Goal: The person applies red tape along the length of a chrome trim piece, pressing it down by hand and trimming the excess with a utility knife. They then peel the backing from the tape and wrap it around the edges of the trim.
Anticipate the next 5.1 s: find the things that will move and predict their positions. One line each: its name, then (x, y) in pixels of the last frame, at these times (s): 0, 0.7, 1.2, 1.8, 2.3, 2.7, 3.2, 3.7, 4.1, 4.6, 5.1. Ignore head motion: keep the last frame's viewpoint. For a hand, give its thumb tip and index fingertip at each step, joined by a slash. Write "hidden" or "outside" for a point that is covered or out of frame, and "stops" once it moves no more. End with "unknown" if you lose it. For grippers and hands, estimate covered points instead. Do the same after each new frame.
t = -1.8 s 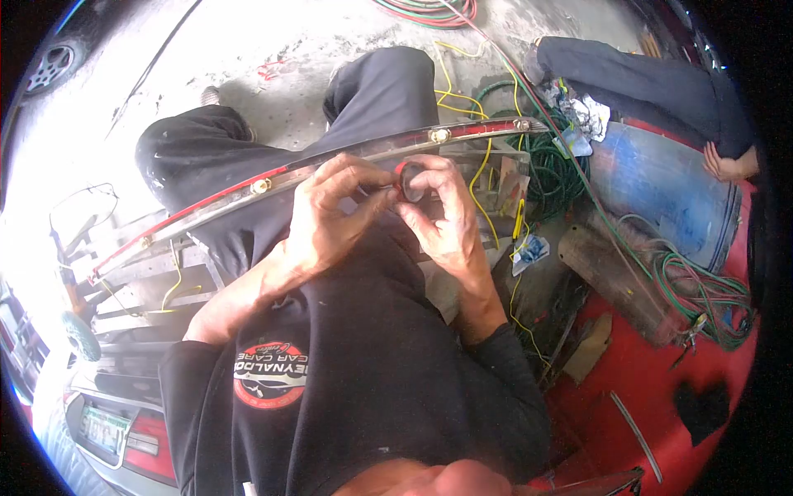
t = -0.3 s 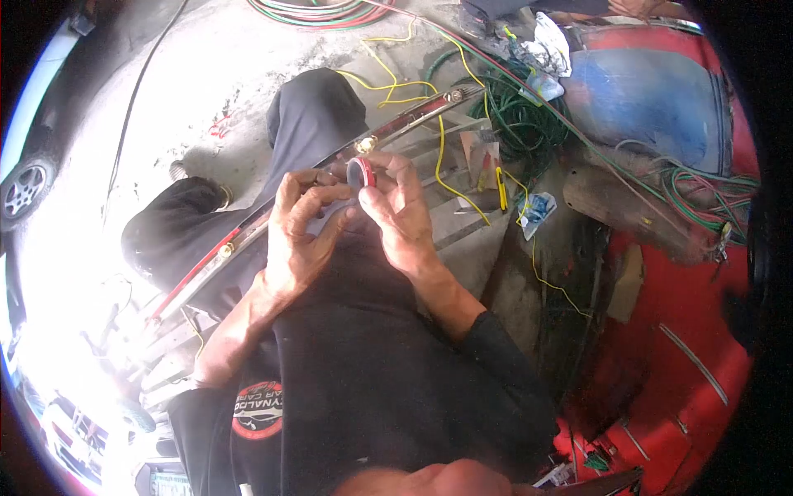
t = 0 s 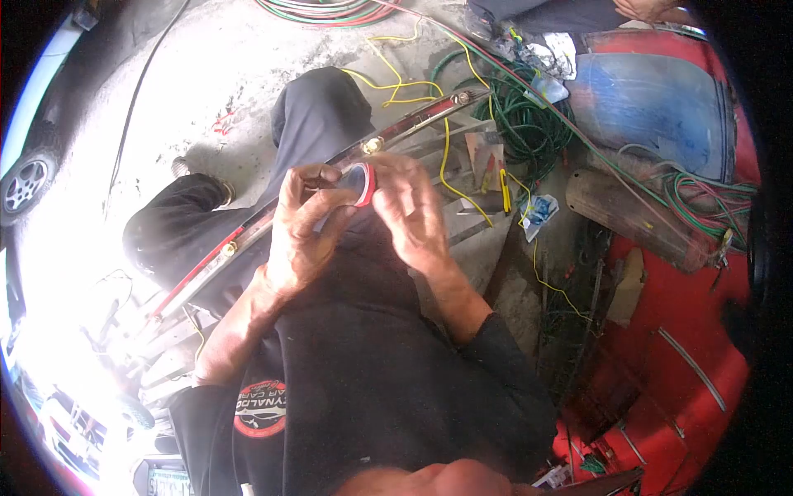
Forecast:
roll of red tape: (358, 185) (367, 199) (354, 226) (357, 194) (364, 192) (366, 160) (361, 146) (357, 145) (358, 145) (354, 150) (346, 149)
long chrome trim piece: (273, 212) (273, 212) (273, 212) (291, 204) (299, 202) (289, 203) (284, 214) (283, 218) (281, 221) (274, 227) (268, 241)
left hand: (352, 211)/(354, 195) (351, 220)/(361, 209) (371, 232)/(358, 225) (357, 192)/(353, 206) (364, 204)/(361, 196) (365, 167)/(357, 172) (359, 153)/(353, 156) (354, 151)/(348, 156) (357, 152)/(350, 155) (353, 158)/(345, 163) (343, 158)/(336, 161)
right hand: (374, 190)/(376, 162) (396, 185)/(396, 180) (453, 130)/(453, 129) (463, 100)/(464, 100) (466, 101)/(468, 101) (467, 93)/(472, 92) (462, 91)/(466, 90) (459, 88)/(465, 91) (457, 90)/(474, 86) (458, 82)/(457, 84) (456, 73)/(452, 78)

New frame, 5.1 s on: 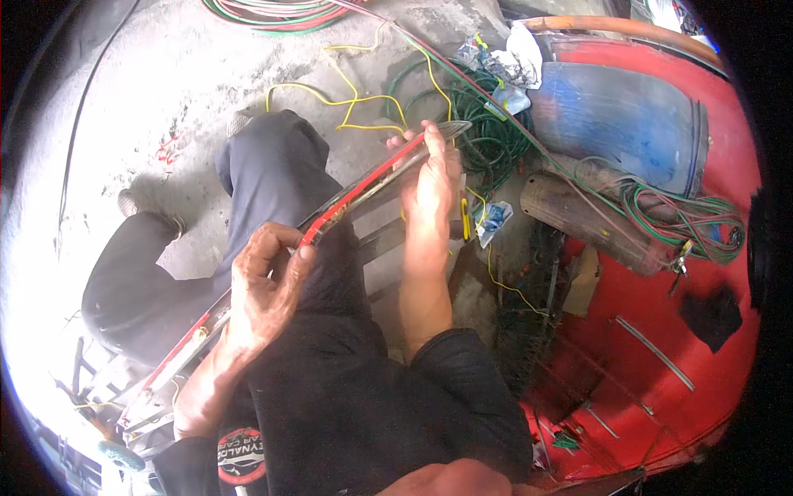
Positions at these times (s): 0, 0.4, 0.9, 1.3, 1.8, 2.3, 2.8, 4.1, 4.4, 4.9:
roll of red tape: (311, 236) (309, 237) (300, 235) (296, 236) (290, 241) (295, 247) (290, 246) (288, 247) (297, 248) (351, 279)
long chrome trim piece: (230, 300) (230, 296) (228, 297) (227, 295) (226, 300) (230, 297) (227, 299) (229, 305) (272, 260) (308, 286)
left hand: (309, 249)/(301, 249) (307, 248)/(300, 249) (300, 245)/(294, 248) (297, 248)/(292, 250) (291, 251)/(287, 254) (302, 263)/(292, 254) (294, 260)/(284, 256) (291, 265)/(280, 244) (289, 265)/(283, 249) (329, 292)/(303, 262)
right hand: (432, 124)/(426, 126) (407, 145)/(410, 134) (398, 147)/(404, 137) (376, 159)/(393, 143) (353, 176)/(382, 152) (324, 201)/(359, 165) (318, 201)/(356, 167) (301, 222)/(301, 214) (313, 218)/(316, 201) (478, 193)/(478, 186)

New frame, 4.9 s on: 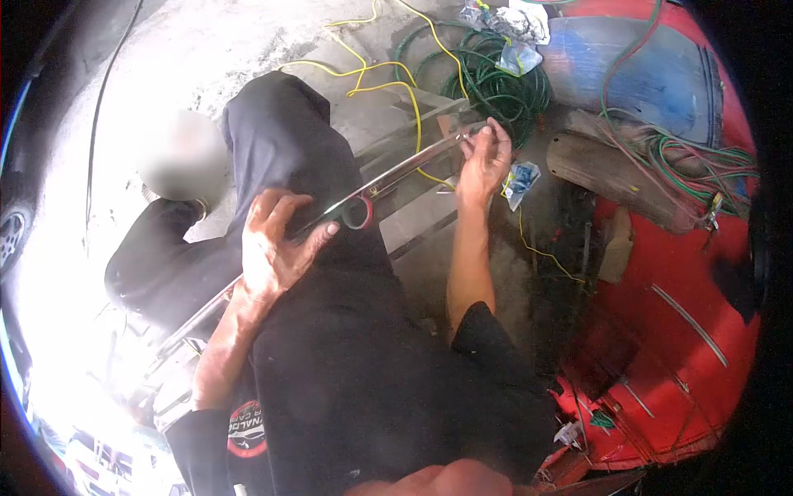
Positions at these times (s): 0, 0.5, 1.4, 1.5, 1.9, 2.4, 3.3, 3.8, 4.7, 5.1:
roll of red tape: (356, 212) (290, 208) (286, 209) (286, 209) (288, 204) (281, 204) (290, 212) (287, 212) (280, 211) (279, 212)
long chrome trim piece: (315, 226) (290, 212) (289, 209) (291, 208) (294, 197) (288, 201) (273, 217) (228, 279) stops
yellow utility knife: (485, 170) (485, 170) (485, 170) (485, 170) (485, 170) (488, 183) (385, 201) (317, 198) hidden hidden
left hand: (333, 226)/(306, 199) (328, 215)/(291, 193) (311, 207)/(287, 188) (311, 206)/(287, 187) (309, 209)/(287, 193) (280, 214)/(271, 210) (298, 232)/(290, 221) (291, 227)/(284, 219) (289, 227)/(273, 213) (285, 225)/(274, 212)
right hand: (486, 128)/(486, 123) (391, 131)/(395, 106) (377, 117)/(384, 85) (384, 110)/(393, 78) (475, 145)/(483, 144) (465, 147)/(476, 147) (371, 207)/(371, 184) (316, 205)/(312, 193) (301, 206)/(295, 193) (297, 208)/(292, 188)

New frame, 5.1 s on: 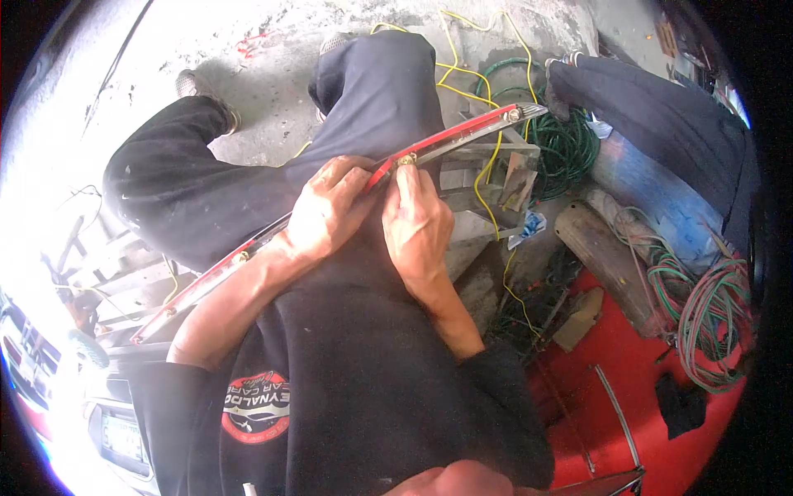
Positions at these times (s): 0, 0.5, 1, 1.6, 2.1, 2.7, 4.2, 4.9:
roll of red tape: (374, 181) (371, 184) (386, 185) (376, 189) (382, 133) (346, 148) (310, 127) (418, 153)
long chrome trim piece: (285, 224) (287, 225) (348, 198) (342, 195) (340, 200) (339, 202) (351, 216) (351, 216)
yellow utility knife: hidden hidden (440, 155) (435, 151) (434, 150) (420, 185) (537, 196) (518, 218)
left hand: (372, 196)/(371, 178) (378, 195)/(368, 182) (383, 200)/(373, 192) (372, 204)/(367, 196) (355, 117)/(375, 129) (340, 149)/(337, 154) (304, 141)/(310, 147) (403, 179)/(410, 170)
right hand: (391, 185)/(399, 163) (398, 189)/(407, 172) (431, 157)/(436, 155) (426, 154)/(430, 158) (423, 156)/(426, 152) (391, 168)/(414, 168) (533, 202)/(539, 199) (537, 190)/(536, 183)

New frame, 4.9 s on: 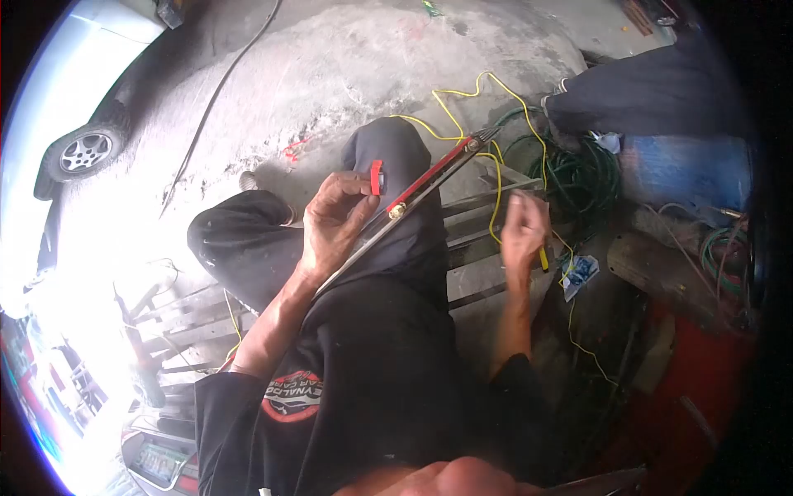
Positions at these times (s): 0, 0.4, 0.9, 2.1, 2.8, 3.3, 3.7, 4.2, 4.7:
roll of red tape: (377, 179) (380, 198) (472, 183) (430, 182) (415, 190) (414, 194) (415, 197) (423, 211) (434, 194)
long chrome trim piece: (356, 253) (356, 253) (336, 245) (410, 166) stops
left hand: (372, 198)/(374, 190) (365, 219)/(361, 199) (326, 275)/(319, 242) (353, 231)/(359, 214) (401, 194)/(403, 181) (395, 195)/(395, 187) (392, 198)/(394, 191) (408, 203)/(405, 196) (424, 209)/(423, 189)
right hand: (515, 198)/(515, 193) (363, 215)/(366, 169) (461, 190)/(474, 164) (411, 202)/(435, 157) (405, 212)/(418, 172) (405, 209)/(417, 175) (406, 212)/(419, 178) (414, 221)/(420, 196) (443, 200)/(443, 193)

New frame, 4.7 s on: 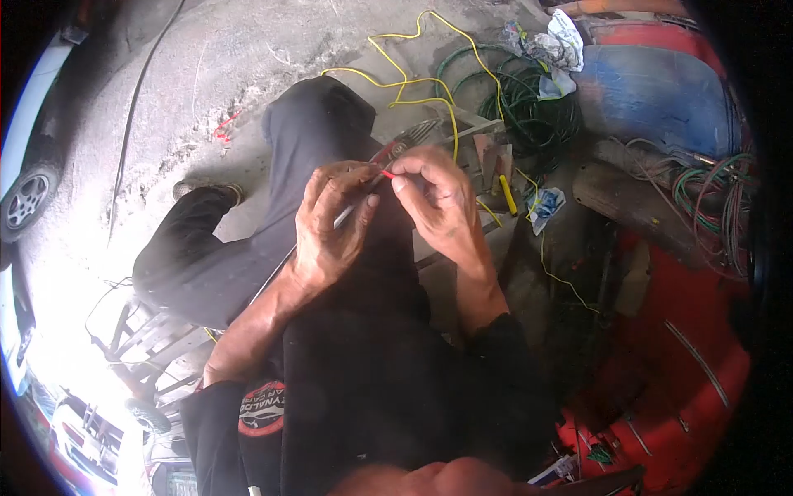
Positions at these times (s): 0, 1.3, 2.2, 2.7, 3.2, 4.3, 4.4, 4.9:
roll of red tape: (384, 175) (369, 199) (395, 185) (394, 192) (387, 226) (400, 207) (395, 210) (414, 226)
left hand: (375, 195)/(371, 174) (348, 192)/(346, 176) (366, 207)/(364, 189) (380, 212)/(372, 180) (359, 212)/(354, 198) (331, 209)/(324, 180) (343, 217)/(334, 183) (364, 224)/(356, 191)
right hand: (397, 180)/(395, 171) (368, 219)/(381, 195) (393, 210)/(395, 190) (396, 209)/(410, 192) (373, 246)/(378, 204) (377, 239)/(384, 179) (376, 241)/(378, 179) (436, 245)/(408, 169)

